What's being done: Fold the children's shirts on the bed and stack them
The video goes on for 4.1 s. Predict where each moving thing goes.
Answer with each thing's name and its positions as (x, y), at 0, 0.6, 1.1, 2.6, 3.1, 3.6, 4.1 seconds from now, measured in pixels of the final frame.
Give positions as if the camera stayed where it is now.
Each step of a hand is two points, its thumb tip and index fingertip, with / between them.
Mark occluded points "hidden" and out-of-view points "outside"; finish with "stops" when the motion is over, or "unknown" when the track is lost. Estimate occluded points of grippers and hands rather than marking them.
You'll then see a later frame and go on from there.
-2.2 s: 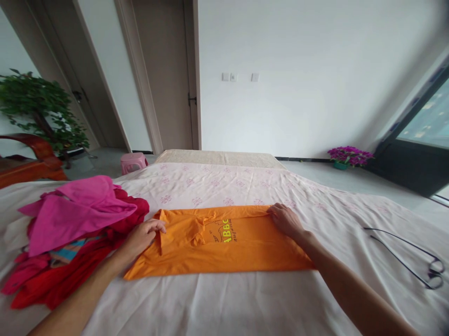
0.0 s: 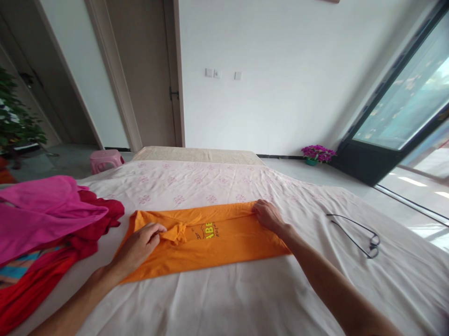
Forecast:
left hand: (157, 234)/(164, 231) (155, 230)/(161, 227) (153, 242)/(160, 242) (125, 221)/(134, 212) (137, 213)/(140, 213) (136, 210)/(136, 211) (142, 231)/(153, 232)
right hand: (260, 211)/(254, 211) (264, 211)/(256, 210) (266, 220)/(259, 222) (216, 228)/(209, 223) (167, 228)/(166, 232) (170, 202)/(171, 208) (174, 190)/(169, 193)

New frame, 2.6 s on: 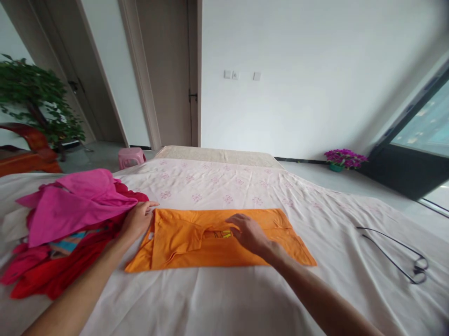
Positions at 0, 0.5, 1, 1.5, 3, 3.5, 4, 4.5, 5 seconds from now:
left hand: (151, 213)/(158, 206) (160, 207)/(163, 207) (160, 204)/(160, 205) (166, 224)/(175, 226) unknown
right hand: (235, 228)/(227, 223) (188, 223)/(187, 227) (193, 199)/(193, 205) (196, 188)/(191, 190) (190, 217)/(186, 213) (196, 216)/(194, 207) (247, 216)/(248, 205) (295, 229)/(293, 229) (299, 241)/(298, 240)

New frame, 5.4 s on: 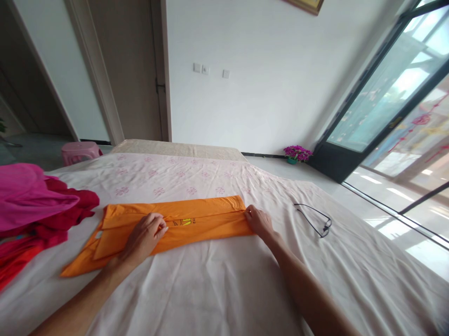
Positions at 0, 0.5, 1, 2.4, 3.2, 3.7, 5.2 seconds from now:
left hand: (164, 227)/(163, 229) (164, 226)/(168, 219) (164, 225)/(165, 223) (127, 219)/(136, 211) (107, 205)/(117, 203) (140, 216)/(142, 203) (105, 223)/(107, 226)
right hand: (248, 212)/(248, 213) (250, 204)/(251, 211) (246, 203)/(247, 204) (230, 206)/(234, 197) unknown

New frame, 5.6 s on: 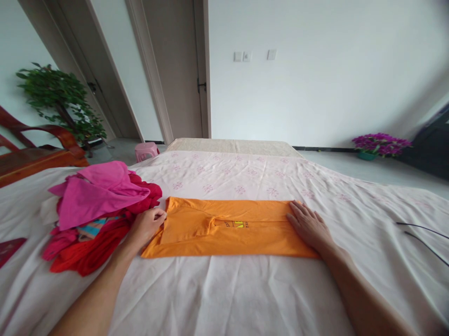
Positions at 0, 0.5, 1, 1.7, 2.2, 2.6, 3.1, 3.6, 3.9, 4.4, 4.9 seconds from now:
orange children's T-shirt: (234, 227) (234, 227) (234, 227) (234, 227) (242, 226) (244, 225) (238, 227) (229, 228) (231, 226) stops
right hand: (290, 216)/(291, 204) (291, 216)/(291, 204) (290, 216)/(290, 204) (250, 229)/(241, 226) (206, 227)/(202, 228) (210, 237)/(205, 238) (185, 262)/(180, 235) (216, 226)/(217, 207) (253, 218)/(253, 204) (310, 214)/(308, 208) (304, 219)/(311, 224)

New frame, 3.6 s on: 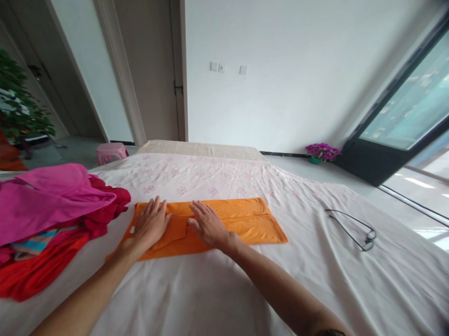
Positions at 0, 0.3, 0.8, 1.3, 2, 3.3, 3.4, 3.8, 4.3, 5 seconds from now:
orange children's T-shirt: (202, 227) (204, 225) (206, 224) (206, 224) (203, 225) (189, 225) (189, 225) (189, 227) (189, 226) (181, 226)
left hand: (168, 214)/(165, 202) (186, 226)/(186, 211) (182, 231)/(184, 214) (182, 232)/(183, 214) (182, 230)/(183, 215) (180, 231)/(188, 221) (182, 229)/(189, 225) (197, 212)/(190, 215) (196, 212)/(192, 217) (214, 212)/(216, 213)
right hand: (187, 223)/(189, 206) (223, 215)/(224, 202) (268, 208)/(268, 203) (264, 212)/(269, 215) (246, 203)/(243, 201) (196, 229)/(196, 212) (200, 229)/(198, 213) (212, 225)/(210, 211) (214, 225)/(210, 213) unknown

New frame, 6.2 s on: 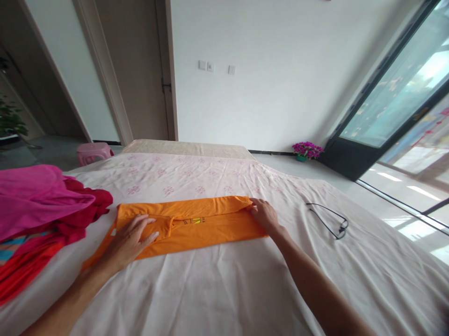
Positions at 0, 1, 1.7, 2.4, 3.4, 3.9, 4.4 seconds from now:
orange children's T-shirt: (190, 224) (189, 225) (188, 217) (190, 218) (188, 213) (187, 214) (188, 219)
left hand: (154, 234)/(155, 221) (136, 203)/(137, 202) (146, 195)/(147, 196) (142, 210)/(136, 209) (151, 226)/(158, 214) (113, 255)/(132, 244) (94, 260)/(108, 257)
right hand: (253, 209)/(249, 201) (250, 218)/(249, 219) (234, 204)/(230, 200) (249, 222)/(249, 220) (234, 219)/(231, 206) (248, 230)/(240, 218) (258, 233)/(245, 232)

